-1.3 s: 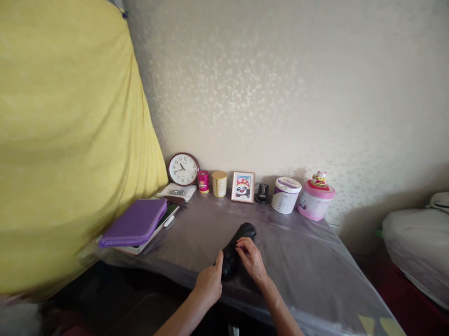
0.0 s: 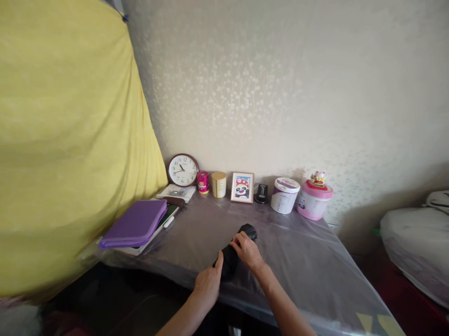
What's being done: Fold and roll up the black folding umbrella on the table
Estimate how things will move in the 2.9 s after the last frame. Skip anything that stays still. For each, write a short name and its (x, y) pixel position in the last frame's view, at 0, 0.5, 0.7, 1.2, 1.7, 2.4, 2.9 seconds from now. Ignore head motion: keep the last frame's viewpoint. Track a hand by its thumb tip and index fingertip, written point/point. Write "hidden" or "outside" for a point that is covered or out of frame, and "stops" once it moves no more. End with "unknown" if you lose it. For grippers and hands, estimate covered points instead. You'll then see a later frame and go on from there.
left hand: (211, 281)/(220, 254) (212, 283)/(220, 253) (212, 283)/(220, 254) (213, 284)/(219, 255) (214, 285)/(219, 255) (215, 283)/(224, 255) (219, 276)/(216, 251)
right hand: (233, 242)/(233, 245) (243, 246)/(241, 245) (231, 248)/(233, 245) (229, 246)/(232, 244) (232, 245)/(233, 245) (248, 251)/(248, 256) (260, 260)/(259, 263)

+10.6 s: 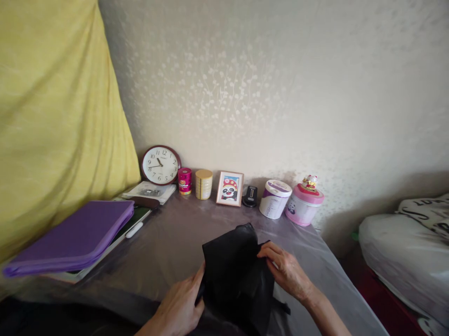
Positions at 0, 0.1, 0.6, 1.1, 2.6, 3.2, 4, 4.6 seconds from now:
left hand: (202, 296)/(208, 259) (200, 296)/(208, 260) (201, 300)/(209, 261) (199, 301)/(209, 270) (200, 304)/(220, 271) stops
right hand: (270, 259)/(258, 259) (276, 264)/(263, 265) (245, 246)/(231, 233) (230, 231)/(226, 232) (247, 224)/(246, 226) (244, 223)/(244, 225) stops

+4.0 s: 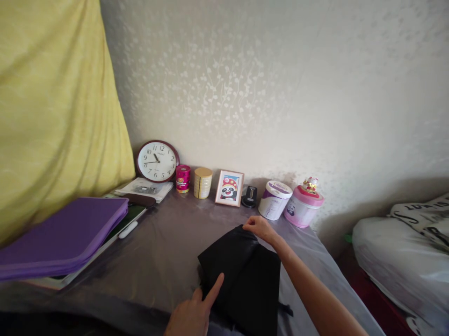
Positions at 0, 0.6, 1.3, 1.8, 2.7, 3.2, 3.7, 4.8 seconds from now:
left hand: (200, 310)/(221, 276) (200, 311)/(221, 276) (197, 310)/(217, 275) (200, 315)/(211, 272) (205, 312)/(208, 274) (208, 310)/(207, 274) (209, 310)/(209, 275) (209, 310)/(219, 274)
right hand: (245, 228)/(247, 229) (243, 226)/(244, 230) (240, 227)/(237, 227) (221, 263)/(216, 260) (281, 247)/(274, 239) (269, 273)/(258, 264) (231, 237)/(224, 233) (220, 246)/(215, 242)

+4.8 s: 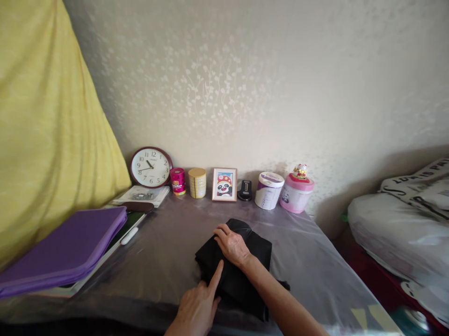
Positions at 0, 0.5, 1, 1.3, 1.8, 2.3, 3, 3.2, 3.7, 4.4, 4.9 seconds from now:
left hand: (212, 297)/(220, 264) (210, 293)/(213, 264) (211, 294)/(211, 265) (212, 292)/(211, 265) (212, 291)/(211, 264) (212, 291)/(211, 265) (211, 294)/(212, 266) (209, 296)/(209, 266) (210, 298)/(220, 265) (208, 294)/(217, 264) (208, 294)/(212, 266)
right hand: (217, 239)/(213, 236) (216, 252)/(212, 250) (236, 221)/(235, 225) (270, 228)/(264, 224) (272, 277)/(260, 268) (255, 246)/(249, 243) (218, 232)/(216, 233) (217, 232)/(217, 234) (216, 233)/(215, 235) (230, 235)/(225, 229) (222, 235)/(220, 230)

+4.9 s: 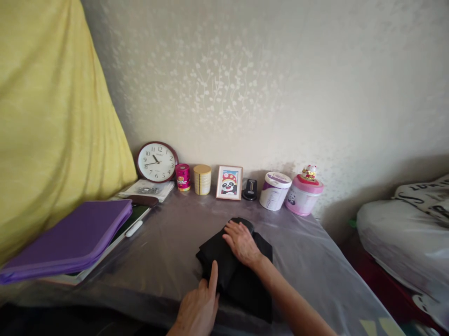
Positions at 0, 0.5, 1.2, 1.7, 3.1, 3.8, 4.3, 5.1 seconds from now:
right hand: (226, 234)/(224, 229) (224, 255)/(214, 258) (276, 275)/(264, 261) (272, 273)/(260, 266) (217, 231)/(214, 232) (236, 250)/(230, 240) (238, 230)/(235, 221) (227, 221)/(226, 225)

